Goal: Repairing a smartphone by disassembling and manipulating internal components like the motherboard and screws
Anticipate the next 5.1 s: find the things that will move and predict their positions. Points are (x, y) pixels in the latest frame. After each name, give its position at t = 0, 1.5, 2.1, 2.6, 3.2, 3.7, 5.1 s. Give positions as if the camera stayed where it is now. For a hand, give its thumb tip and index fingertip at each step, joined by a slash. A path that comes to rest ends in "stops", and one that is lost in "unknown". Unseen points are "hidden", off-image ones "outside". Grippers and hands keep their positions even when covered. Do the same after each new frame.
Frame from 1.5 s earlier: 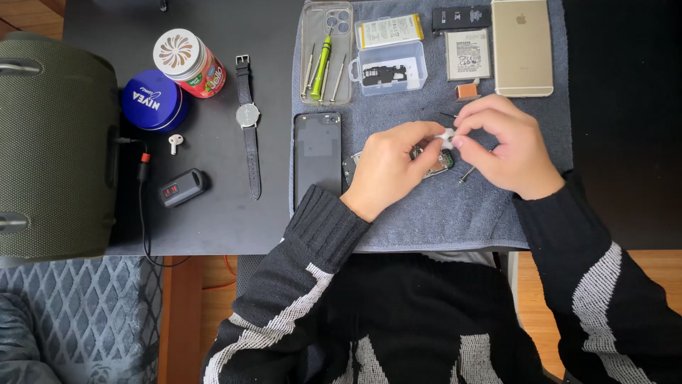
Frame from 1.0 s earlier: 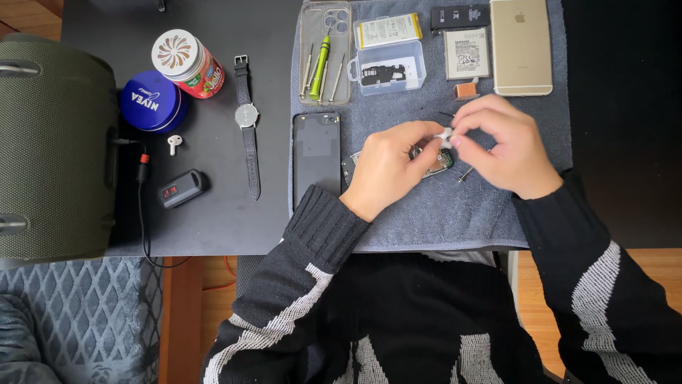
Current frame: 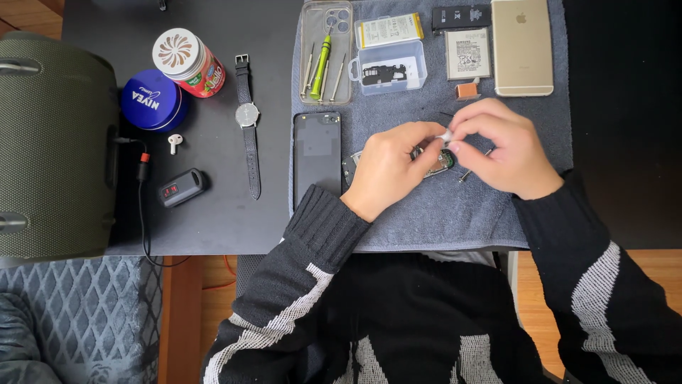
white cleaning wipe: (445, 137) (446, 139) (445, 138) (447, 139) (445, 137) (445, 138) (386, 130)
tiny phone camera module: hidden (453, 137) (453, 137) (452, 137) hidden hidden (457, 121)
left hand: (440, 142)/(444, 133) (438, 141)/(443, 131) (438, 140)/(443, 130) (438, 140)/(443, 132) (439, 142)/(446, 133) (439, 143)/(444, 133) (381, 201)/(387, 148)
right hand: (454, 140)/(455, 141) (457, 136)/(458, 137) (454, 140)/(457, 141) (456, 140)/(457, 141) (453, 142)/(454, 143) (454, 142)/(453, 144) (466, 124)/(461, 123)

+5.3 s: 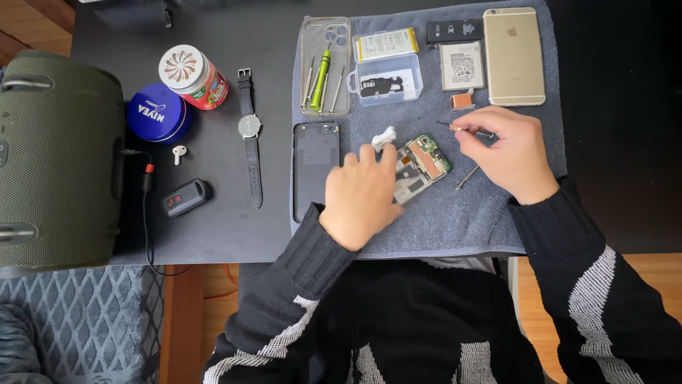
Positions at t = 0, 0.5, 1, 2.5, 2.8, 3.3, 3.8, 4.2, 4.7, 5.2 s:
white cleaning wipe: (384, 138) (384, 138) (384, 138) (384, 138) (384, 138) (388, 135) (403, 149) (399, 144) (432, 155) (452, 140)
opened smartphone with exposed motherboard: (409, 174) (433, 202) (431, 202) (429, 204) (426, 203) (420, 198) stops
tiny phone camera module: (455, 128) (437, 150) (431, 153) hidden hidden hidden hidden hidden hidden hidden
left hand: (394, 210)/(386, 152) (411, 202)/(424, 146) (418, 171)/(415, 145) (411, 177)/(405, 159) (408, 173)/(402, 158) (383, 146)/(381, 128) (393, 154)/(391, 152) (385, 143)/(386, 147) (423, 153)/(423, 149) (411, 147)/(414, 141)
right hand: (461, 133)/(457, 129) (448, 148)/(442, 148) (438, 150)/(437, 153) (443, 162)/(440, 170) (438, 164)/(430, 162) (447, 148)/(437, 139) (444, 150)/(434, 143) (442, 152)/(432, 145) (436, 163)/(430, 144) (451, 144)/(453, 141)

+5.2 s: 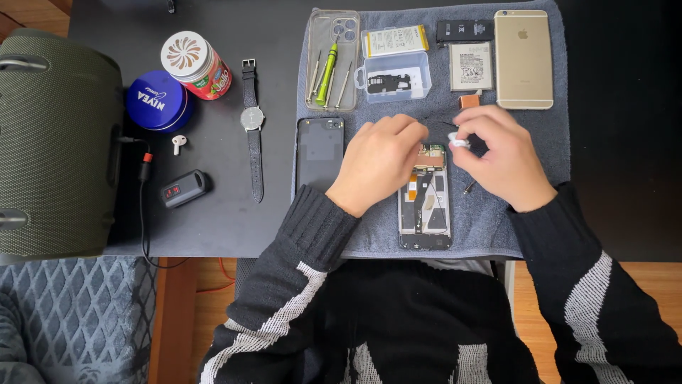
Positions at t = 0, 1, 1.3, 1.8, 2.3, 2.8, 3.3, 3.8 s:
white cleaning wipe: (458, 141) (451, 144) (450, 153) stops
left hand: (417, 146)/(421, 140) (416, 162)/(418, 147) stops
right hand: (457, 144)/(459, 141) (455, 143)/(445, 141) (456, 150)/(444, 151) (457, 150)/(443, 151) (458, 148)/(444, 147) (458, 149)/(444, 150) stops

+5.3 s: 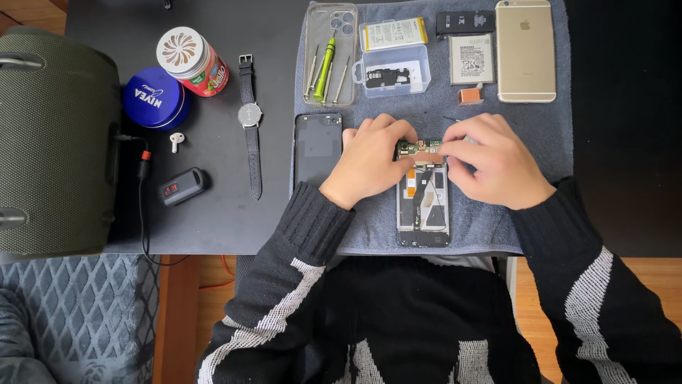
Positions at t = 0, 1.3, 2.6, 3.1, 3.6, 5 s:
left hand: (409, 163)/(412, 145) (405, 163)/(409, 149) (427, 168)/(427, 173) (410, 176)/(418, 173) (408, 167)/(407, 171) (405, 170)/(404, 177)
right hand: (452, 154)/(443, 157) (437, 167)/(441, 175) (447, 162)/(444, 166) (447, 163)/(446, 168) (447, 161)/(449, 169) (445, 161)/(445, 165)

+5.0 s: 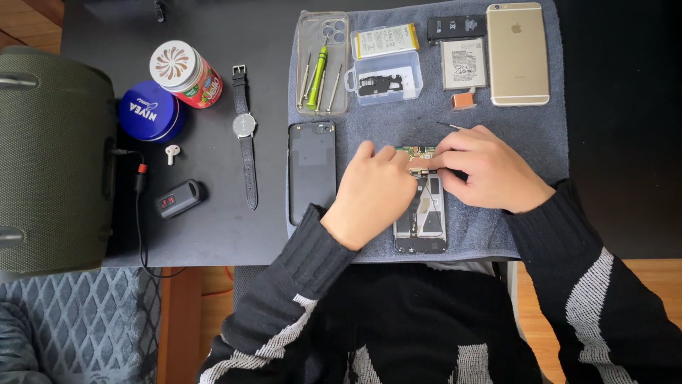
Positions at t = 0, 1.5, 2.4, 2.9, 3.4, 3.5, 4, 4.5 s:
white cleaning wipe: hidden (458, 151) (490, 140) (511, 132) (517, 131) stops
opened smartphone with exposed motherboard: (420, 201) (413, 173) (415, 197) stops
black motherboard cover: (379, 84) (379, 84) (379, 84) (390, 86) (391, 85) (394, 85) (412, 125) (418, 159)
left hand: (401, 178)/(400, 185) (411, 204)/(414, 132) (400, 175)/(387, 129) (355, 79)/(373, 87) (364, 83)/(372, 75) (366, 82)/(377, 76) (400, 120)/(411, 119) (406, 143)/(421, 137)
right hand: (441, 168)/(440, 172) (475, 139)/(469, 130) (454, 155)/(447, 150) (513, 129)/(511, 125) (558, 99)/(562, 84) (562, 98)/(562, 86) (477, 143)/(475, 122) (431, 169)/(428, 142)

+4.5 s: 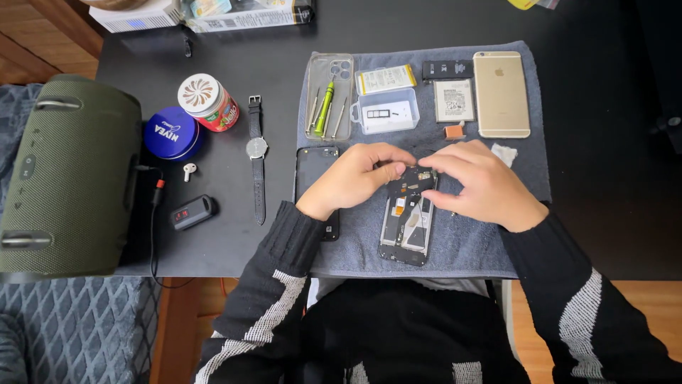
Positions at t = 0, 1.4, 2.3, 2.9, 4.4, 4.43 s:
thin silver screwdriver: (456, 156) (456, 156) (456, 156) (457, 156) (459, 136) (458, 133)
left hand: (403, 164)/(417, 160) (396, 192)/(395, 174) stops
right hand: (426, 188)/(423, 164) (427, 190)/(422, 172) (478, 167)/(471, 161) (479, 181)/(477, 190) (474, 144)/(467, 139) (472, 138)/(463, 133)

